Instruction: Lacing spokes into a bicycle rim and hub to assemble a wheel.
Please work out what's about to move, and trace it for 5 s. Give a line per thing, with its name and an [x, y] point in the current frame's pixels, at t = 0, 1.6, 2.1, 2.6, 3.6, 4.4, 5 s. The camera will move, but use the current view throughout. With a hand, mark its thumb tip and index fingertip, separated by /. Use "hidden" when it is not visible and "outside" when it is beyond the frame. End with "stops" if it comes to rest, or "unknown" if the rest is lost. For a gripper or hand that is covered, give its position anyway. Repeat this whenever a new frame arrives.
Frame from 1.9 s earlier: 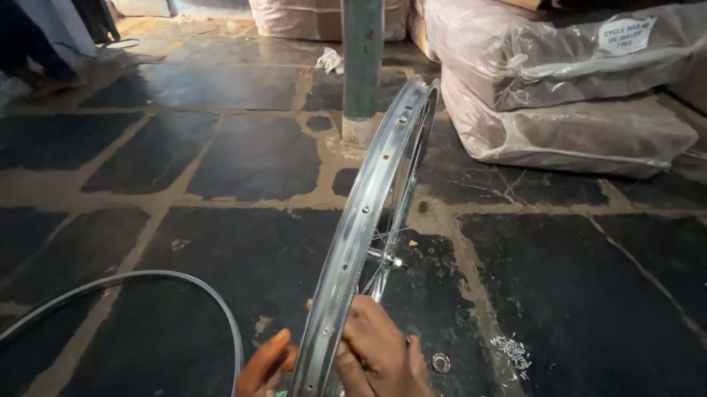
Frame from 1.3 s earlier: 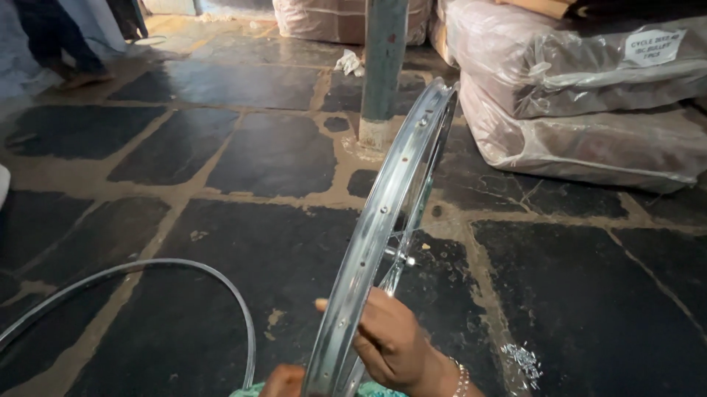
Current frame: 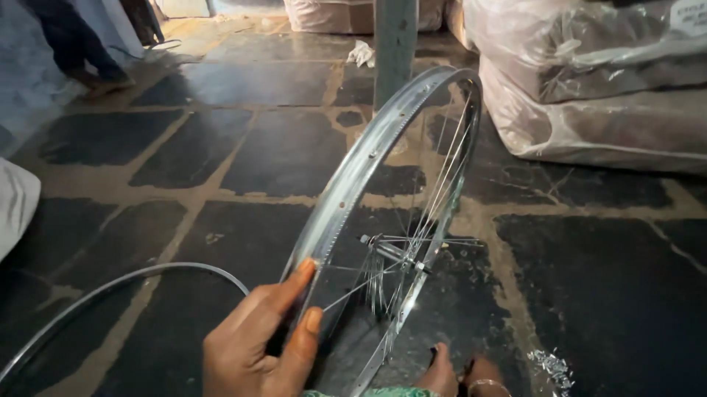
partly laced chrome bicycle wheel: [387, 226] [331, 228] [355, 231] [361, 234] [347, 241] [335, 231] [357, 234]
round metal spoke key: hidden [452, 332] [442, 354] [448, 375] outside outside outside
left hand: [316, 316]/[305, 267] [211, 293]/[226, 293] [261, 313]/[252, 269] [269, 305]/[259, 263] [292, 298]/[289, 273] [421, 331]/[430, 347] [276, 306]/[264, 256]
right hand: [460, 378]/[469, 363] [445, 345]/[460, 328] [444, 376]/[438, 335] outside/[442, 353] outside outside outside/[457, 396]

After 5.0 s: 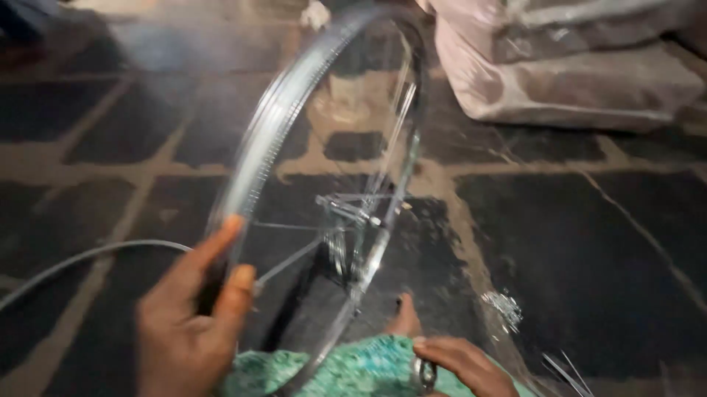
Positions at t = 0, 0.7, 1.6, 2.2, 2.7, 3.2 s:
partly laced chrome bicycle wheel: [320, 198] [340, 185] [338, 188] [347, 192] stops
round metal spoke key: [425, 372] [293, 242] [286, 276] [293, 281] [298, 285] [298, 258]
left hand: [242, 273]/[225, 225] [261, 299]/[252, 251] [262, 305]/[257, 258] [272, 310]/[270, 261] [267, 318]/[271, 274] [262, 305]/[260, 258]
right hand: [428, 387]/[420, 344] [300, 256]/[270, 231] [267, 256]/[266, 213] [313, 299]/[302, 261] [274, 271]/[265, 225] [300, 291]/[291, 246]

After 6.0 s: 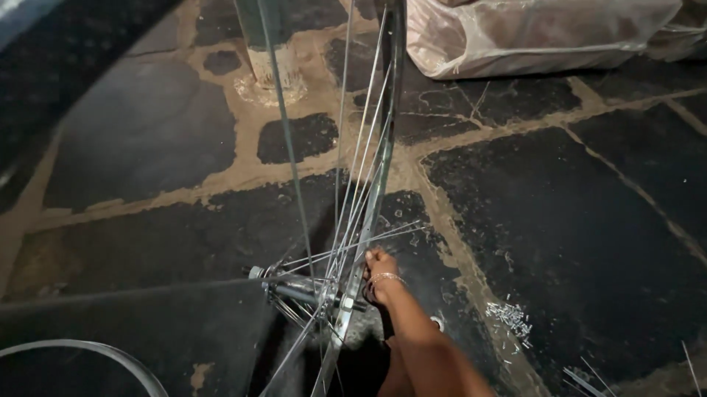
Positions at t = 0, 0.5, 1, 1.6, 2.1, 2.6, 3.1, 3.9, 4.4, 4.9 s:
partly laced chrome bicycle wheel: hidden hidden [269, 261] [265, 234] [314, 271] outside outside hidden outside hidden
right hand: [365, 252]/[364, 256] [366, 257]/[363, 256] [365, 261]/[361, 257] [482, 325]/[492, 325] [492, 346]/[504, 349] outside outside unknown

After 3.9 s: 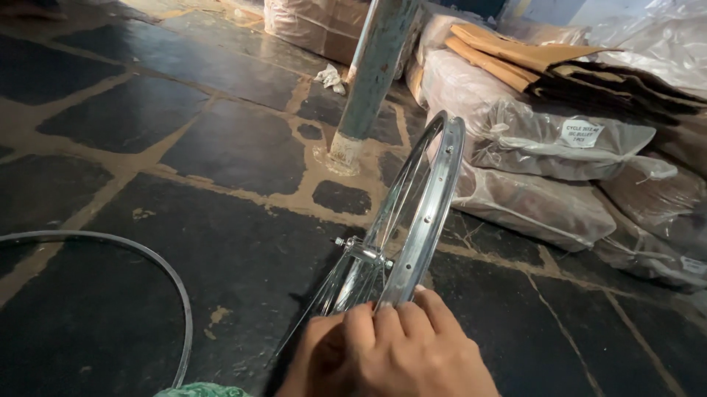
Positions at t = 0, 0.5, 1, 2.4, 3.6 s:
left hand: [380, 343]/[382, 334] [365, 354]/[367, 328] [348, 322]/[360, 302] [330, 327]/[330, 313] [315, 342]/[320, 292]
right hand: [374, 322]/[383, 319] [365, 333]/[367, 308] [369, 338]/[364, 318] [376, 298]/[360, 297] [382, 295]/[374, 276]

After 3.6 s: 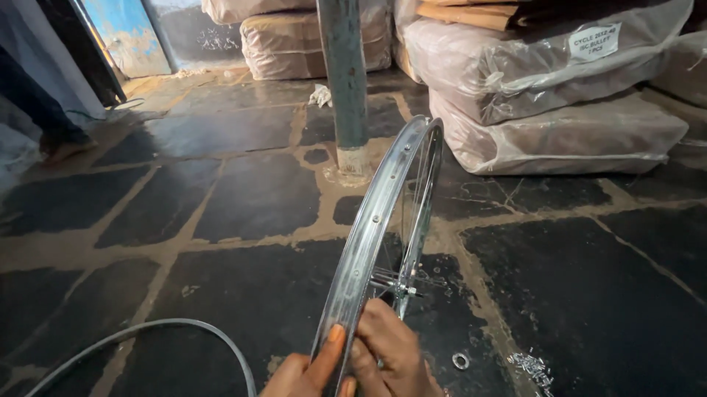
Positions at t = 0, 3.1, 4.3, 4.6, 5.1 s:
partly laced chrome bicycle wheel: [381, 254] [359, 264] [365, 264] [370, 263] [358, 259]
left hand: [342, 385]/[335, 332] outside/[278, 376] [306, 380]/[328, 355] [323, 374]/[324, 343] [308, 360]/[307, 347]
right hand: [351, 340]/[338, 323] outside/[375, 386] outside/[352, 349] [350, 382]/[326, 336] [355, 376]/[347, 354]

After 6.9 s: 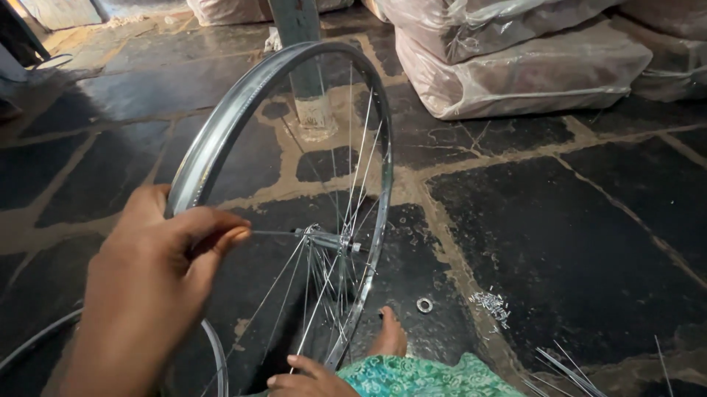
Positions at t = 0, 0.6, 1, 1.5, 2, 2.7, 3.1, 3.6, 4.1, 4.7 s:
partly laced chrome bicycle wheel: [296, 226] [279, 225] [272, 223] [271, 226] [269, 230] [277, 222] [278, 227] [269, 232] [306, 212] [342, 225]
left hand: [241, 239]/[238, 223] [226, 254]/[222, 236] [219, 251]/[213, 237] [215, 256]/[211, 242] [215, 257]/[210, 245] [235, 260]/[231, 240] [233, 259]/[234, 238] [246, 272]/[243, 251] [247, 294]/[226, 232] [299, 315]/[297, 273]
right hand: outside/[276, 395] [317, 277]/[326, 271] [331, 279]/[336, 272] [326, 274]/[331, 265] [371, 263]/[374, 257] [315, 309]/[325, 298] [307, 311]/[313, 310] [291, 335]/[282, 322] [304, 253]/[297, 251] [326, 280]/[321, 262]

